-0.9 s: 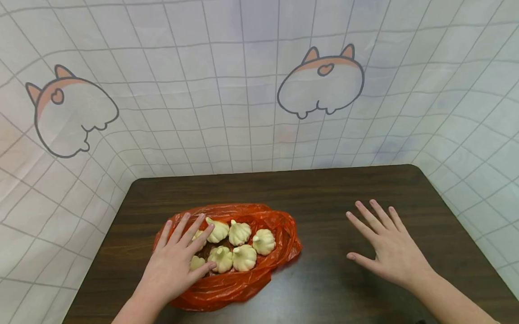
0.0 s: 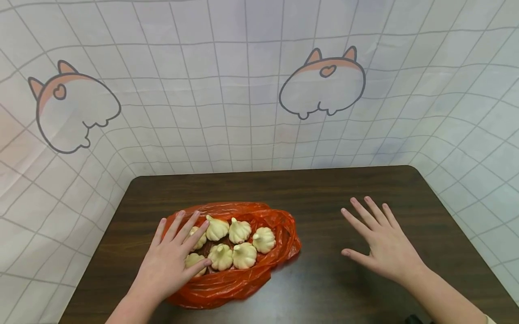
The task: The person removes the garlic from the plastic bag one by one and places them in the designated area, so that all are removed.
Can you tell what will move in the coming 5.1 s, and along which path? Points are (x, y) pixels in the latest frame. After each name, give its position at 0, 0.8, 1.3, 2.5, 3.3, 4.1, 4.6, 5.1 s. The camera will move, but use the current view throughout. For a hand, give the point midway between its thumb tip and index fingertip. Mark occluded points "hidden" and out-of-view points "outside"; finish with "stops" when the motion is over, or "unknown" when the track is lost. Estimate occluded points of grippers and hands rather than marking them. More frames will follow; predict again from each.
white garlic bulb: (264, 239) (264, 239) (264, 239) (264, 239) (264, 239) (261, 241) (270, 218) (302, 204)
left hand: (211, 238) (205, 239) (193, 239) (173, 240) (174, 246) stops

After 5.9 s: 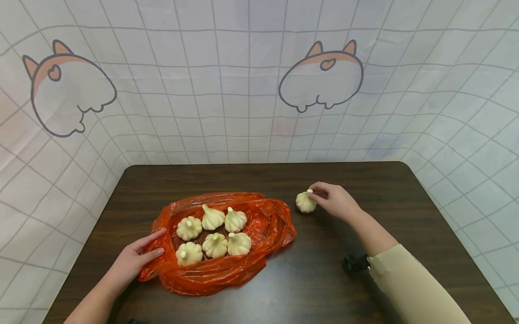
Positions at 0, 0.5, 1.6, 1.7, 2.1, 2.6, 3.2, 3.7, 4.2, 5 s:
white garlic bulb: (238, 244) (238, 244) (238, 244) (238, 244) (238, 244) (238, 244) (238, 244) (239, 245) (243, 237) (278, 210)
right hand: (306, 193) (306, 193) (303, 188) (300, 188) (280, 198) (248, 218) (231, 235) (234, 235) (240, 226) (277, 200)

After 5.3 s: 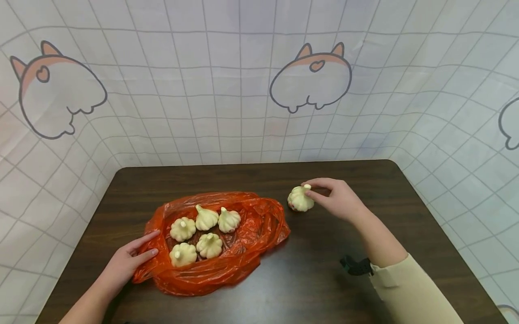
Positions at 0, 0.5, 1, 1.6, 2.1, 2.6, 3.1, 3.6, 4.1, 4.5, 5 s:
white garlic bulb: (301, 198) (324, 192) (321, 198) stops
right hand: (301, 190) (324, 184) (320, 189) (316, 190) (316, 189) (317, 188) (317, 183) (303, 182) (282, 181) (256, 191) (231, 203)

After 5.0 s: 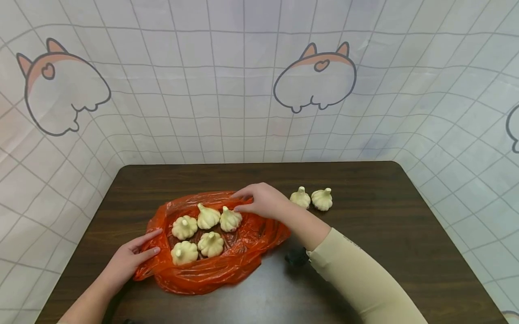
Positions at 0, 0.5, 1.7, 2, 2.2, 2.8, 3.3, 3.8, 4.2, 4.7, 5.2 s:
white garlic bulb: (230, 220) (230, 220) (233, 221) (239, 215) (245, 208) (281, 193) (330, 184) (348, 188) (346, 196) (344, 199) (343, 199)
right hand: (233, 202) (225, 208) (230, 210) (238, 204) (245, 199) (282, 185) (329, 176) (347, 177) (343, 186) (341, 189) (341, 191)

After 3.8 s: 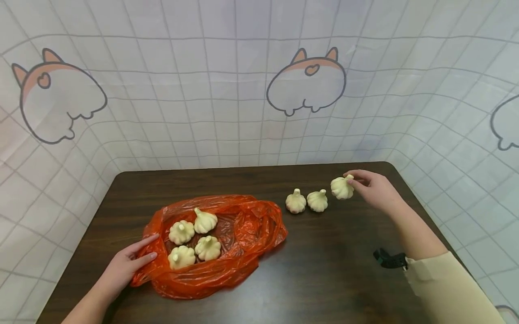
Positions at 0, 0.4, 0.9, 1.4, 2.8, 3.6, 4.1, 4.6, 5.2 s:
white garlic bulb: (342, 187) (340, 196) stops
right hand: (341, 177) (337, 186) (336, 189) (336, 192) (336, 183) (304, 186) (266, 201) (227, 220) (211, 235)

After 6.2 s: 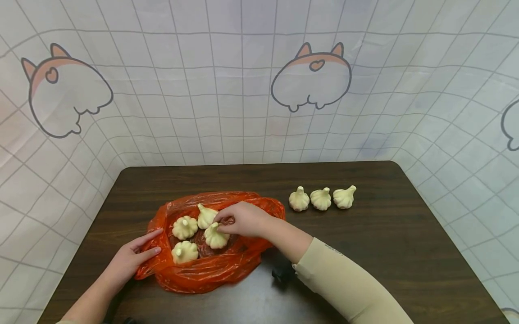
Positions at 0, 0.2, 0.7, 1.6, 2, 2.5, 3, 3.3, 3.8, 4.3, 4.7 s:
white garlic bulb: (217, 236) (221, 229) (244, 214) (327, 217) (350, 220) stops
right hand: (216, 226) (222, 219) (247, 205) (330, 209) (351, 212) (353, 212) (352, 211) (353, 210) (352, 204) (337, 200) (314, 196)

